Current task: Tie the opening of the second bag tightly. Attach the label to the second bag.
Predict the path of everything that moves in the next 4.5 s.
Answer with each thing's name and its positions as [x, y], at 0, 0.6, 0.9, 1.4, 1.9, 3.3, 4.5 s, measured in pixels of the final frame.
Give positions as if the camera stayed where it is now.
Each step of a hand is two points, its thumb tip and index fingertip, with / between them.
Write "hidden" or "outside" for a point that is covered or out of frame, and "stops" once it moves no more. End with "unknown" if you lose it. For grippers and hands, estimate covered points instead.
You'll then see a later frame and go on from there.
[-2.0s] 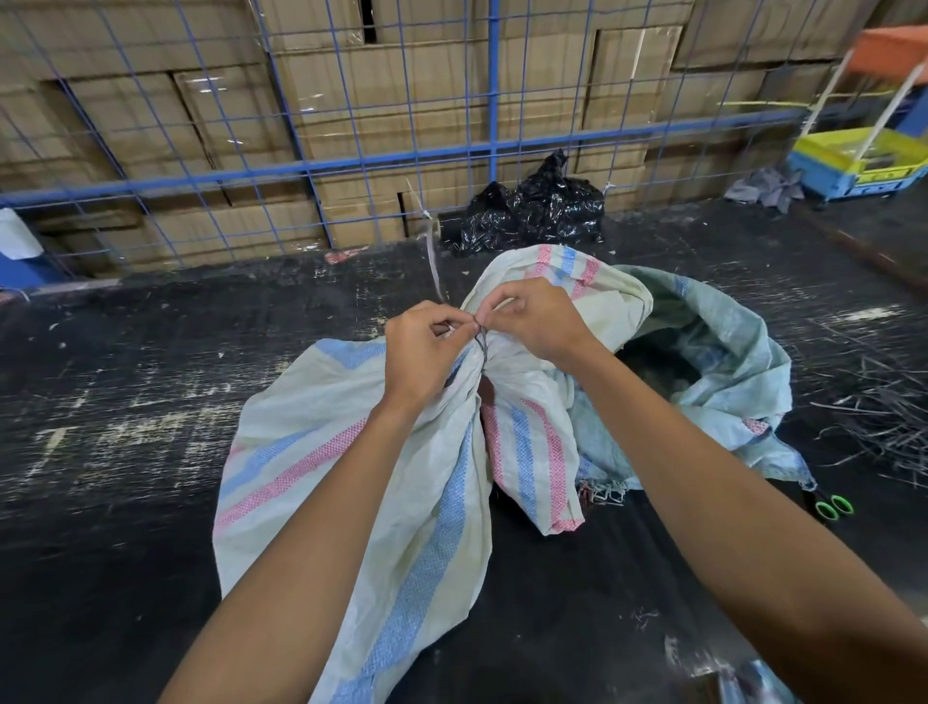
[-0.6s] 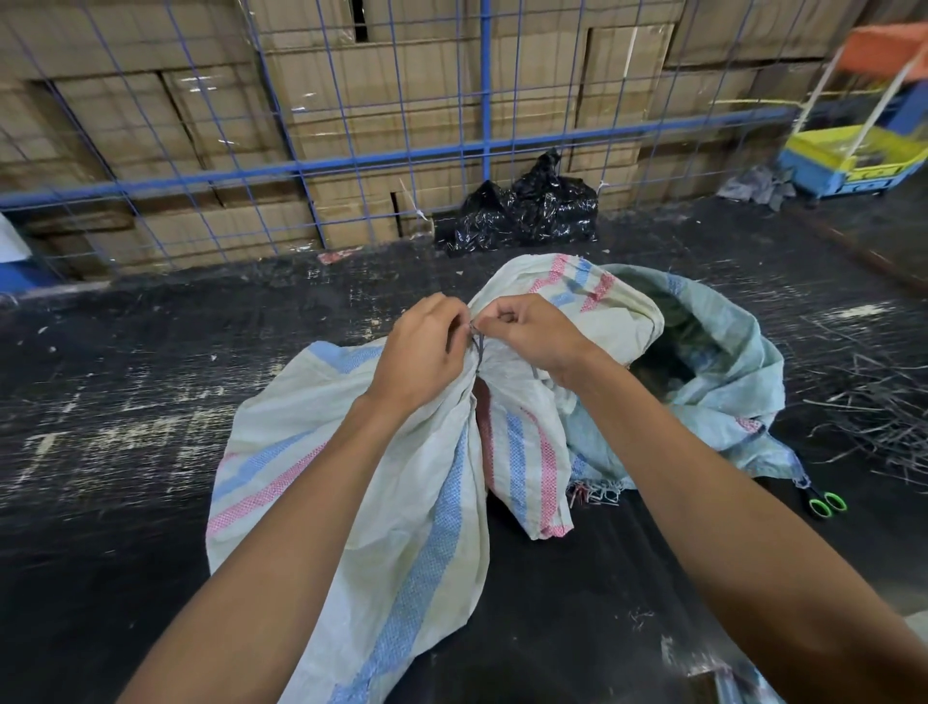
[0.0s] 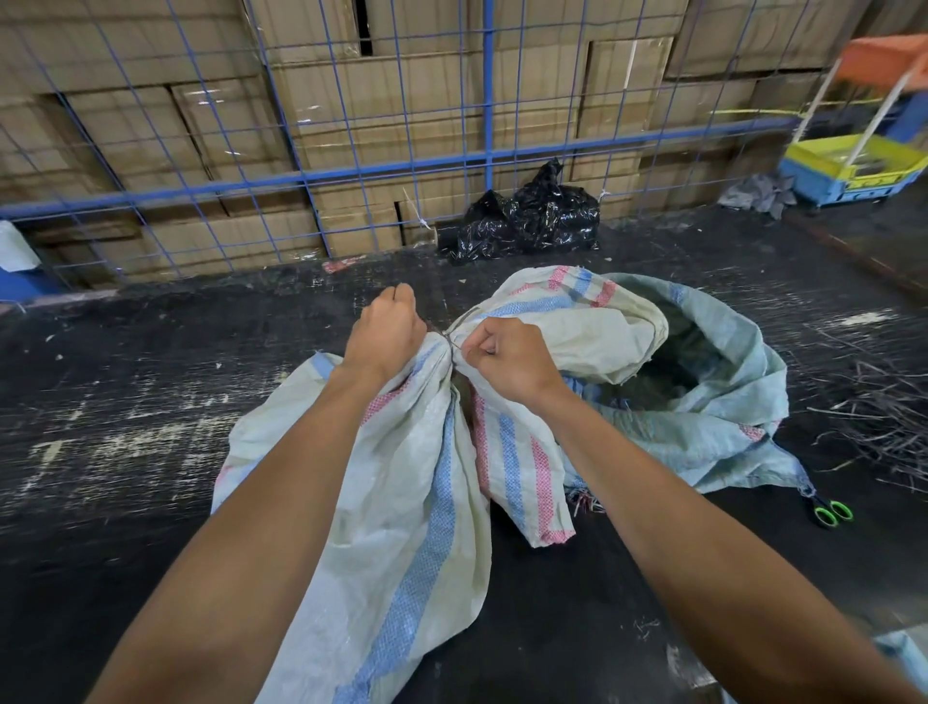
white woven sack with pink and blue stripes: [413, 457] [395, 471] [284, 425] [165, 449] [152, 476] [513, 401] [513, 401]
blue-green frayed woven sack: [693, 385] [693, 385] [693, 385] [693, 385] [693, 385] [744, 362] [708, 370]
thin grey tie string: [448, 340] [444, 341] [326, 223] hidden hidden hidden hidden
left hand: [406, 314]/[405, 312] [404, 318]/[400, 322] [345, 333]/[341, 287] [207, 273]/[200, 273] [216, 408]/[194, 360] [691, 366]/[696, 335] [575, 306]/[588, 309]
right hand: [473, 352]/[467, 355] [414, 370]/[437, 397] [326, 273]/[319, 265] [234, 328]/[249, 316] [312, 484]/[320, 438] [774, 390]/[775, 415] [751, 440]/[752, 437]

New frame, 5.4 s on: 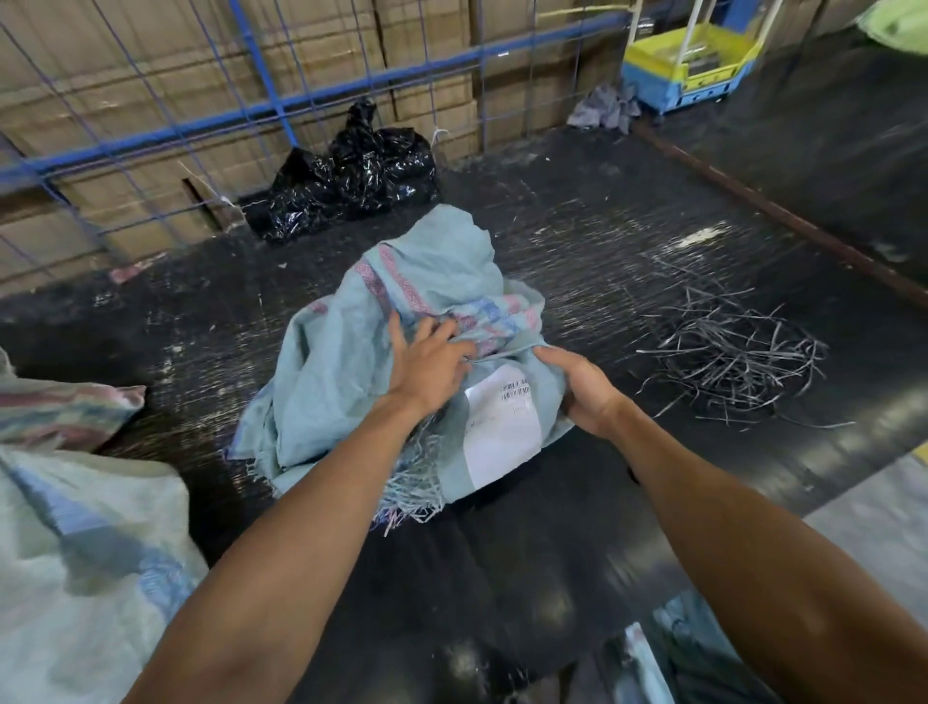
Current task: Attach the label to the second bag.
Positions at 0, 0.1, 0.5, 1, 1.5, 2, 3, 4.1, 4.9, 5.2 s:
blue-green frayed woven sack: [406, 363] [406, 364] [412, 373] [407, 367] [416, 356] [417, 366] [430, 359] [426, 360] [459, 398] [461, 390]
white paper barcode label: [500, 424] [495, 420] [480, 410] [472, 401] [475, 383] [478, 390] [503, 373] [499, 378] [509, 398] [519, 378]
left hand: [467, 364]/[476, 349] [459, 351]/[465, 349] [452, 322]/[450, 347] [475, 318]/[442, 334] [485, 291]/[440, 310] [497, 297]/[446, 316] [465, 304]/[475, 290] [449, 318]/[465, 300] [485, 369]/[469, 372] [471, 357]/[496, 353]
right hand: [534, 353]/[517, 360] [530, 356]/[521, 360] [503, 324]/[499, 333] [488, 340]/[489, 328] [500, 331]/[497, 326] [483, 336]/[479, 305] [481, 319]/[490, 315] [482, 333]/[493, 331] [488, 358]/[496, 350] [504, 332]/[512, 325]

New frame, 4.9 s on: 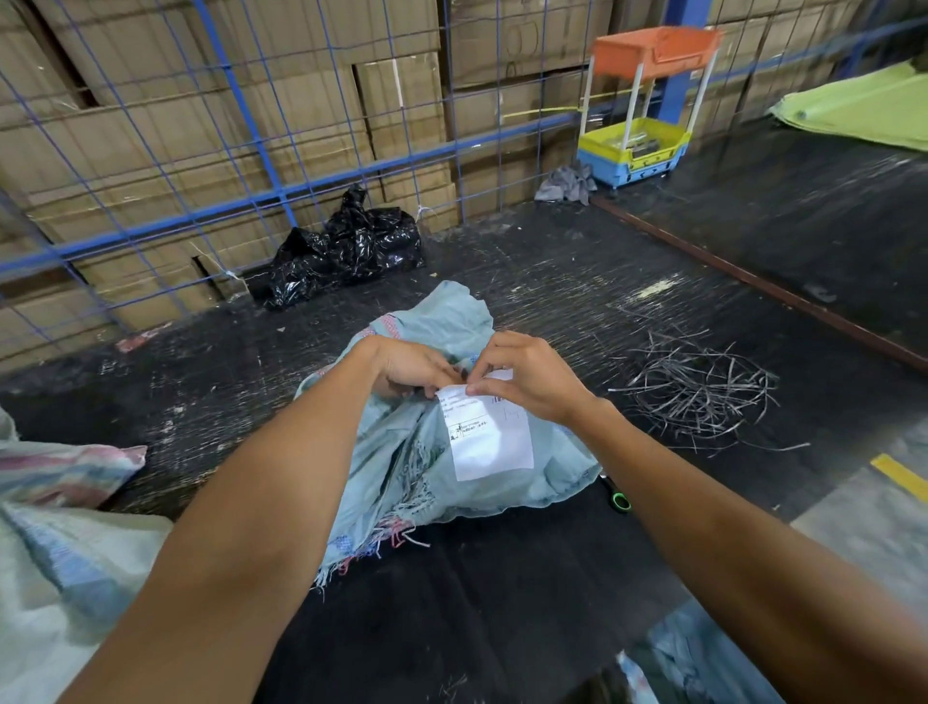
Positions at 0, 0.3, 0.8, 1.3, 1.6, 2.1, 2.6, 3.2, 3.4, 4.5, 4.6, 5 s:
blue-green frayed woven sack: [442, 428] [444, 424] [443, 407] [440, 411] [439, 412] [441, 409] [439, 404] [439, 409] [434, 401] [423, 412] [413, 416] [404, 438]
white paper barcode label: [487, 428] [496, 410] [501, 397] [508, 381] [511, 382] [511, 399] [501, 394] [504, 395] [484, 369] [493, 378] [490, 376] [506, 348]
left hand: [465, 403]/[451, 407] [453, 394]/[475, 391] [452, 358]/[456, 358] [456, 362]/[457, 369] [460, 362]/[462, 366] [468, 357]/[476, 360] [469, 340]/[469, 352] [491, 347]/[495, 350] [455, 329]/[466, 335] [492, 352]/[477, 355] [476, 361]/[470, 371] [476, 449]/[469, 427]
right hand: [466, 391]/[473, 384] [478, 368]/[485, 363] [471, 368]/[482, 365] [500, 334]/[507, 327] [492, 345]/[501, 314] [483, 360]/[488, 355] [490, 359]/[485, 360] [513, 365]/[494, 352] [517, 361]/[486, 360] [493, 340]/[477, 324] [496, 341]/[480, 324] [530, 314]/[520, 295]

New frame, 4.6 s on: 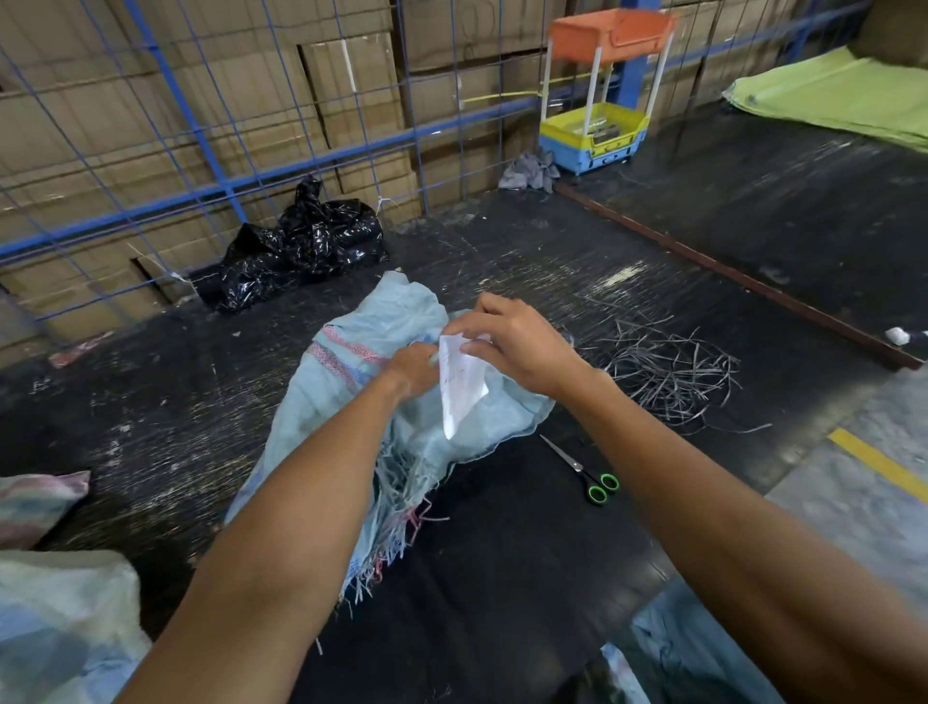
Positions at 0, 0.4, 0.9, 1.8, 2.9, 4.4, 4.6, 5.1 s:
white woven sack with pink and blue stripes: [58, 610] [58, 610] [58, 610] outside outside outside stops
blue-green frayed woven sack: [384, 418] [376, 442] [399, 455] [396, 431] stops
white paper barcode label: [461, 382] [476, 350] [347, 427] outside outside outside outside outside
left hand: [446, 362]/[440, 372] [450, 452]/[443, 429] [353, 473]/[342, 444] [38, 689]/[47, 703] outside outside outside outside
right hand: [466, 345]/[448, 327] [500, 314]/[489, 294] [360, 387]/[346, 376] outside outside outside outside outside

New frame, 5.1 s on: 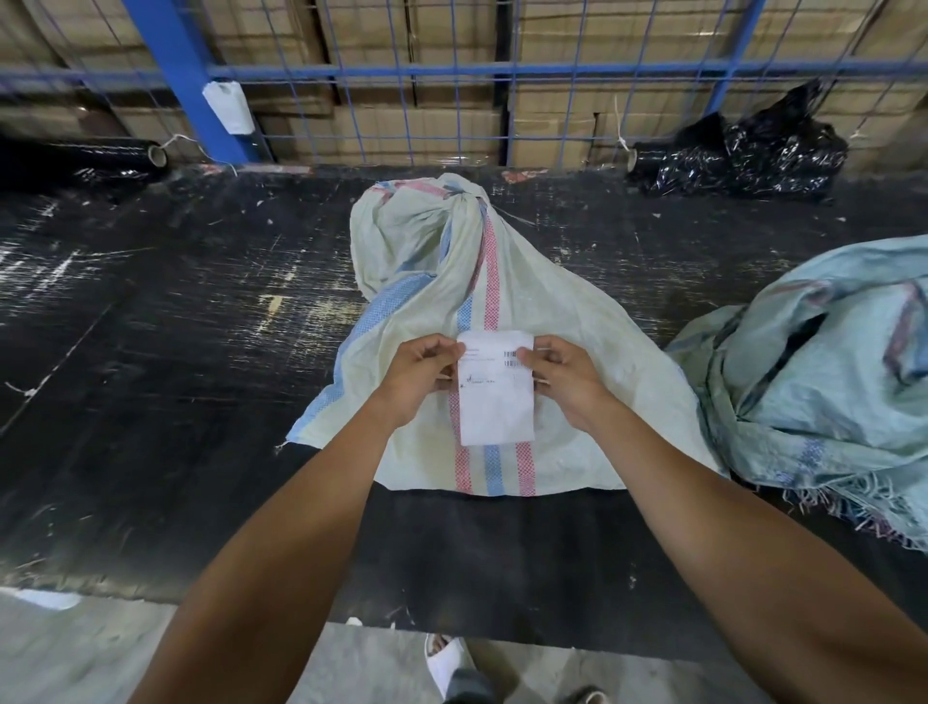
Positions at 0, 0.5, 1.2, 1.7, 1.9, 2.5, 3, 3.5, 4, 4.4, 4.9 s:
white paper barcode label: [494, 386] [536, 386] [500, 412] [497, 406] [495, 406] [489, 406] [491, 406] [493, 400] [490, 409] stops
left hand: [461, 349]/[463, 358] [478, 388]/[482, 366] [477, 416]/[476, 346] [459, 359]/[470, 348] [475, 374]/[470, 354] [456, 357]/[460, 362] [457, 357]/[459, 341] [456, 359]/[451, 360] [451, 368]/[464, 365] [456, 382]/[466, 358] [468, 387]/[467, 352]
right hand: [517, 356]/[521, 354] [550, 366]/[546, 365] [513, 379]/[508, 376] [515, 371]/[514, 367] [511, 372]/[510, 369] [513, 370]/[512, 369] [515, 366]/[515, 368] [514, 365]/[517, 366] [524, 377]/[520, 361] [513, 387]/[514, 364] [525, 374]/[527, 366]

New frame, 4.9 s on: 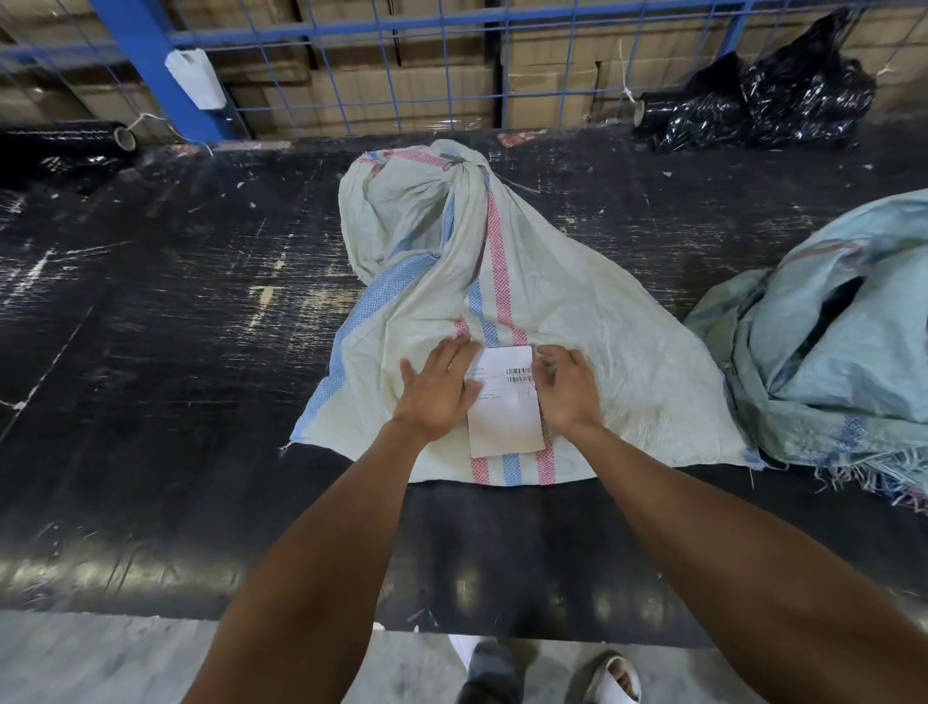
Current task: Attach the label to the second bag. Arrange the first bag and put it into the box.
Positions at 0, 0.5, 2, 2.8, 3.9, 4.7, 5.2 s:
left hand: [479, 380]/[475, 341] [485, 362]/[472, 324] [502, 390]/[499, 340] [491, 453]/[477, 368] [491, 448]/[466, 354] [479, 426]/[467, 358] [528, 335]/[528, 340]
right hand: [538, 361]/[540, 351] [557, 347]/[552, 321] [543, 341]/[540, 323] [522, 449]/[526, 427] [518, 406]/[516, 361] [520, 386]/[521, 349] [622, 363]/[609, 359]

